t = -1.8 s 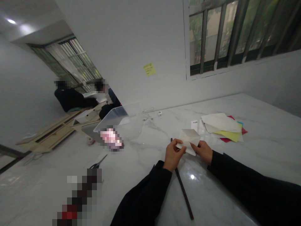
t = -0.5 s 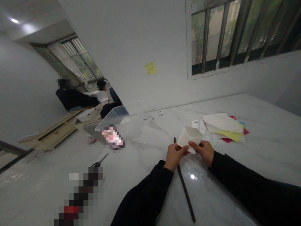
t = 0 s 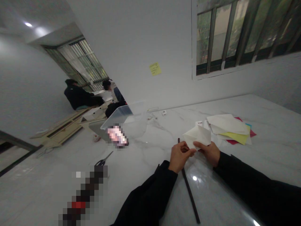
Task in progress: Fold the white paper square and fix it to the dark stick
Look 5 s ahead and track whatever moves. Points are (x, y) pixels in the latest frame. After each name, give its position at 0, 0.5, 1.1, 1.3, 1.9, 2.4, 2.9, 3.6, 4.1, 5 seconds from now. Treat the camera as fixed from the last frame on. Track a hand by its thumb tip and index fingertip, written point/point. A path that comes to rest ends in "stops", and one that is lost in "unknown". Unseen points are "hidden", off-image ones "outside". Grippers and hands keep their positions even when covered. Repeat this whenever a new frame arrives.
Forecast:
white folded paper square: (198, 136) (194, 141) (189, 143) (190, 144) (190, 146) (190, 146) (183, 142) (189, 152) (180, 142) (176, 140)
left hand: (197, 149)/(193, 149) (190, 144)/(190, 142) (187, 144)/(188, 140) (188, 145)/(189, 140) (189, 145)/(189, 146) (190, 146)/(189, 146) (184, 141)/(183, 142) (190, 151)/(190, 150) (181, 142)/(181, 141) (175, 140)/(176, 138)
right hand: (194, 143)/(193, 142) (193, 146)/(191, 144) (194, 142)/(191, 144) (194, 143)/(190, 143) (193, 145)/(191, 145) (193, 147)/(191, 149) (192, 145)/(196, 153) (196, 142)/(193, 147) (199, 138)/(194, 141) (200, 122)/(200, 121)

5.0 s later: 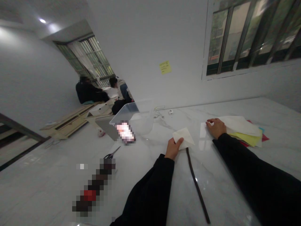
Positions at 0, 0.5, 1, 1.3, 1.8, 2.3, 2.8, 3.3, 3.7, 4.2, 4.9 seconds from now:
white folded paper square: (184, 138) (184, 139) (183, 138) (184, 139) (187, 141) (187, 140) (189, 141) (190, 140) (190, 140) (190, 140) (192, 142)
small dark pushpin: hidden (207, 123) (205, 126) (205, 126) (197, 140) (196, 138) (192, 141) (193, 142) (193, 142) (193, 142) hidden
left hand: (183, 138)/(183, 136) (183, 139)/(183, 137) (183, 139)/(183, 136) (183, 139)/(183, 136) (187, 140)/(186, 138) (187, 140)/(186, 138) (191, 140)/(191, 139) (193, 142)/(192, 139) stops
right hand: (208, 122)/(208, 121) (209, 123)/(209, 123) (206, 124)/(205, 125) (205, 125)/(205, 126) (199, 140)/(197, 140) (198, 139)/(197, 139) (194, 142)/(192, 142) (194, 142)/(194, 143) (194, 143)/(194, 142) (194, 143)/(194, 143) (194, 143)/(194, 128)

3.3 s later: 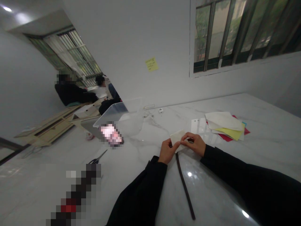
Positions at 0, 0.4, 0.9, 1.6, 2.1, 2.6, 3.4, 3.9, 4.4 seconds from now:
white folded paper square: (178, 140) (178, 140) (178, 140) (180, 142) (181, 142) (180, 142) (187, 133) (183, 138) (185, 141)
long dark stick: (182, 178) (182, 178) (182, 178) (182, 178) (182, 178) (182, 178) (168, 175) (160, 165) (158, 165)
left hand: (180, 141)/(181, 139) (180, 141)/(181, 139) (181, 142)/(181, 140) (180, 142)/(180, 140) (180, 141)/(180, 140) (180, 141)/(180, 140) (174, 147)/(176, 139) stops
right hand: (181, 142)/(182, 142) (182, 142)/(182, 142) (182, 142)/(182, 143) (181, 142)/(182, 128) (181, 142)/(180, 134) (181, 143)/(179, 138) (188, 132)/(186, 130) (184, 137)/(184, 137) (186, 139)/(184, 140)

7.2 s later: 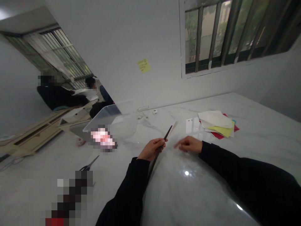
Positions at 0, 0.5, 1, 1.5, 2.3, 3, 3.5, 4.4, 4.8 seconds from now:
white folded paper square: (172, 129) (174, 129) (172, 126) (170, 124) (181, 133) (182, 134) (182, 135) (176, 146) (176, 146)
long dark stick: (154, 161) (155, 161) (154, 163) (155, 163) (168, 171) (167, 174) (162, 170) (166, 167) (166, 167)
small dark pushpin: (171, 126) (175, 129) (172, 127) (170, 125) (182, 132) (182, 134) (182, 134) (175, 146) (175, 146)
left hand: (165, 140)/(167, 141) (166, 142)/(168, 143) (165, 140)/(166, 143) (164, 139)/(166, 142) (177, 147)/(178, 151) (179, 148)/(178, 150) (174, 145)/(173, 148) (174, 144)/(174, 142) (174, 145)/(174, 142)
right hand: (181, 149)/(178, 145) (186, 132)/(189, 119) (182, 142)/(179, 141) (185, 172)/(179, 176) (183, 135)/(181, 134) (183, 134)/(182, 133) (183, 134)/(182, 133) (177, 146)/(176, 141) (177, 147)/(176, 142)

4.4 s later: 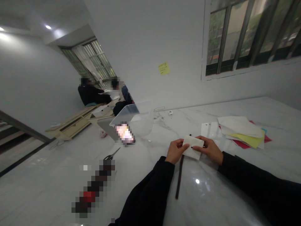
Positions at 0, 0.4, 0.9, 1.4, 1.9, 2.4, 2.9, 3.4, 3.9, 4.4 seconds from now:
white folded paper square: (193, 147) (193, 148) (192, 147) (190, 148) (180, 140) (179, 134) (188, 136) (186, 139) (190, 137) (192, 138)
small dark pushpin: (192, 147) (191, 148) (191, 148) (191, 148) (198, 138) (200, 131) hidden hidden hidden hidden
left hand: (191, 145)/(190, 143) (191, 146)/(190, 143) (191, 147)/(190, 142) (191, 147)/(188, 144) (177, 137)/(175, 136) (179, 141)/(173, 133) (182, 138)/(185, 139) (179, 141)/(177, 135) (179, 140)/(179, 135) (179, 140)/(178, 132)
right hand: (194, 147)/(193, 142) (193, 148)/(193, 143) (194, 147)/(195, 137) (193, 150)/(191, 147) (200, 140)/(198, 140) (201, 133)/(199, 129) (190, 140)/(196, 125) (196, 138)/(190, 135) (197, 134)/(194, 129) (194, 135)/(191, 134)

